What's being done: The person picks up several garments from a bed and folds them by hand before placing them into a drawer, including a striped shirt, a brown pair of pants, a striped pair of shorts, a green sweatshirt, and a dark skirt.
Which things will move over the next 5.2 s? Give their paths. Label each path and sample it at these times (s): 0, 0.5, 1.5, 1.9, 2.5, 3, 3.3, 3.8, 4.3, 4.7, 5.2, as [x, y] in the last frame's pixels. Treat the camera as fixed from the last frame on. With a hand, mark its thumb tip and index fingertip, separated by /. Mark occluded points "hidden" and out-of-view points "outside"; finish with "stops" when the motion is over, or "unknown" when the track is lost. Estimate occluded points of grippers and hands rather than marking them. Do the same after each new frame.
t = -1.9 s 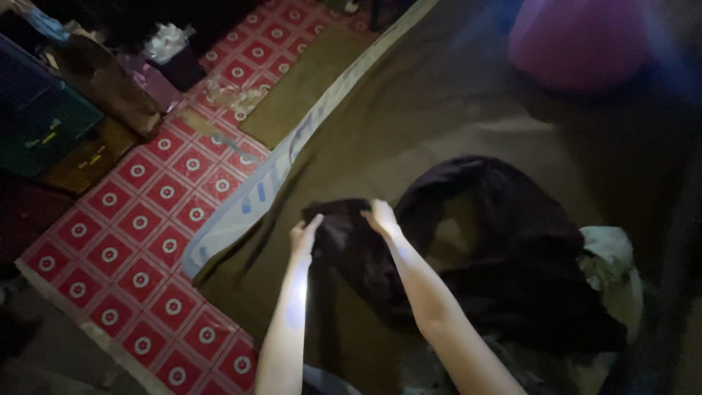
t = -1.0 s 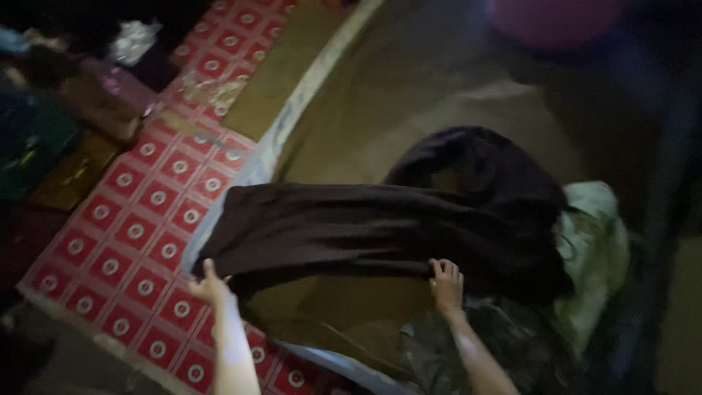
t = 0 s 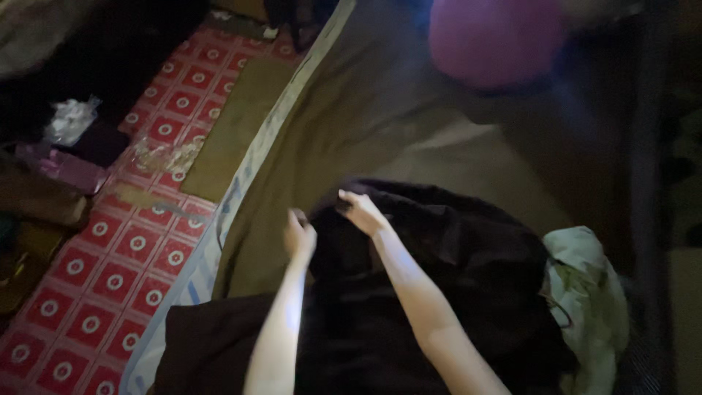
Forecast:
dark brown pants: [406, 296] [393, 295] [414, 253] [395, 251] [359, 258] [361, 293] [361, 293] [344, 299] [367, 300] [377, 251] [370, 237]
left hand: [304, 220]/[301, 212] [281, 251]/[271, 225] [253, 187]/[236, 192] [195, 223]/[192, 210] [222, 182]/[222, 183] [214, 269]/[192, 255] [225, 363]/[200, 345] outside/[391, 381] outside/[298, 376] [294, 216]/[295, 206] [289, 237]/[258, 222]
right hand: [345, 192]/[338, 193] [384, 197]/[387, 188] [347, 232]/[351, 214] [360, 245]/[360, 239] [363, 249]/[370, 231] [366, 264]/[367, 248] [477, 336]/[495, 318] [499, 351]/[533, 349] [540, 368]/[561, 367] [575, 269]/[561, 259] [506, 273]/[526, 278]

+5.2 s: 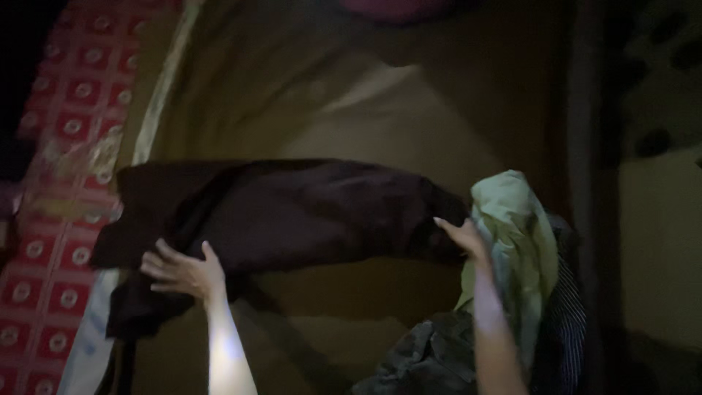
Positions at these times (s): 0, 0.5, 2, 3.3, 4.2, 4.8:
dark brown pants: [296, 219] [319, 236] [279, 274] [231, 332] [181, 350] [169, 364]
left hand: [207, 242]/[163, 238] [171, 289]/[156, 276] [81, 311]/[83, 306] [249, 365]/[236, 354] outside/[148, 388] outside
right hand: [439, 219]/[463, 218] [400, 229]/[408, 203] [449, 249]/[440, 242] [348, 283]/[355, 265] [146, 312]/[153, 298] [163, 369]/[142, 350]

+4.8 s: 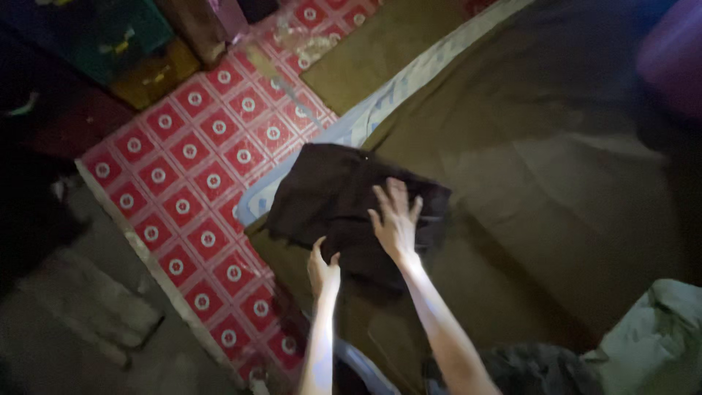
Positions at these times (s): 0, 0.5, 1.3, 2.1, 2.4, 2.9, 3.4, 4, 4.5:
dark brown pants: [356, 214] [386, 228] [354, 219] [202, 359] [21, 315] outside outside outside outside
left hand: [339, 251]/[323, 234] [442, 274]/[414, 244] [333, 222]/[330, 216] outside/[155, 355] outside outside outside outside outside
right hand: [369, 214]/[374, 190] [451, 246]/[452, 243] [370, 236]/[393, 222] [241, 362]/[249, 294] [49, 271]/[69, 241] outside outside outside outside

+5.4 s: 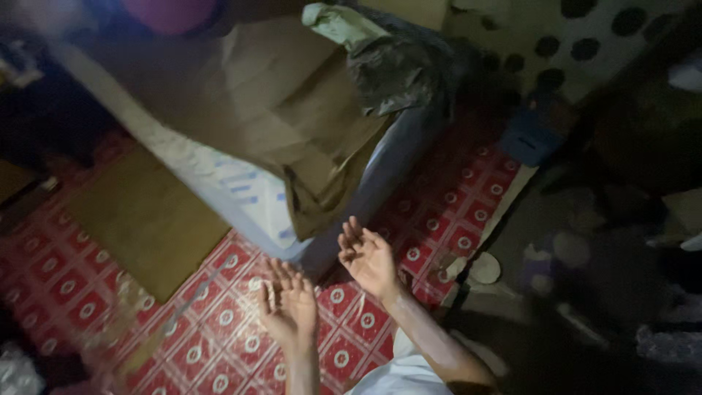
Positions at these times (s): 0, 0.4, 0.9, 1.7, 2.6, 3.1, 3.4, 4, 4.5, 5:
dark pinstriped pants: [437, 66] [437, 66] [437, 66] [437, 66] [359, 44] [365, 20] [345, 35] [361, 79] [361, 100] [372, 106]
light green sweatshirt: [343, 24] [343, 24] [343, 24] [343, 24] [340, 20] [356, 4] [336, 7] outside stops
left hand: [261, 286]/[265, 262] [394, 147]/[399, 135] [385, 111]/[387, 104] [383, 56]/[383, 61] [350, 21]/[363, 28] [331, 6]/[334, 14] outside/[335, 8] [284, 21]/[283, 30] [289, 125]/[292, 133] [337, 88]/[320, 77]
right hand: [366, 233]/[355, 221] [477, 145]/[472, 136] [448, 81]/[442, 78] [380, 7]/[376, 12] [365, 2]/[360, 9] outside outside outside outside [335, 41]/[329, 40]

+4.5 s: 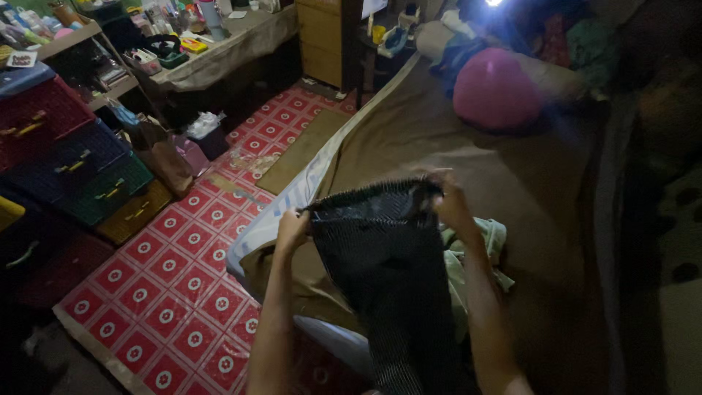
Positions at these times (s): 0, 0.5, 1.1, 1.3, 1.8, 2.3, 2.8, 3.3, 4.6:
dark pinstriped pants: [389, 285] [408, 297] [412, 296] [412, 284] [427, 282] [415, 260] [415, 197] [342, 242] [371, 270]
left hand: [309, 211]/[308, 217] [326, 242]/[328, 221] [323, 260]/[340, 252] [322, 255]/[322, 246] [372, 237]/[350, 210] [342, 216]/[343, 209] [367, 175]/[371, 164] [302, 230]/[292, 236] [456, 393]/outside
right hand: [438, 198]/[427, 171] [427, 234]/[430, 228] [419, 213]/[412, 206] [427, 187]/[419, 184] [429, 189]/[417, 186] [456, 181]/[453, 181] [439, 108]/[449, 94] [351, 208]/[349, 193] [467, 354]/[467, 340]

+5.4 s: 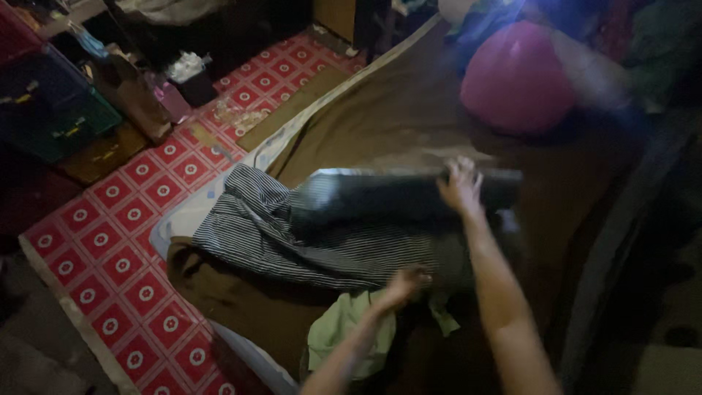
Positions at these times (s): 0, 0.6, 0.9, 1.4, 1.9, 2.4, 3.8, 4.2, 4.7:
dark pinstriped pants: [351, 225] [329, 241] [327, 237] [339, 211] [342, 208] [314, 207] [308, 212] [306, 212] [321, 210]
left hand: [425, 278]/[426, 272] [213, 238]/[202, 230] [218, 179]/[209, 176] [201, 162]/[199, 166] [196, 240]/[191, 246] [186, 248]/[188, 251] [184, 260]/[175, 254] [289, 263]/[294, 242] [407, 266]/[412, 245]
right hand: [438, 182]/[450, 161] [404, 218]/[411, 208] [408, 168]/[409, 168] [387, 156]/[399, 140] [474, 263]/[501, 280] [279, 251]/[278, 234] [258, 205]/[262, 193] [376, 249]/[386, 238] [471, 284]/[467, 287]

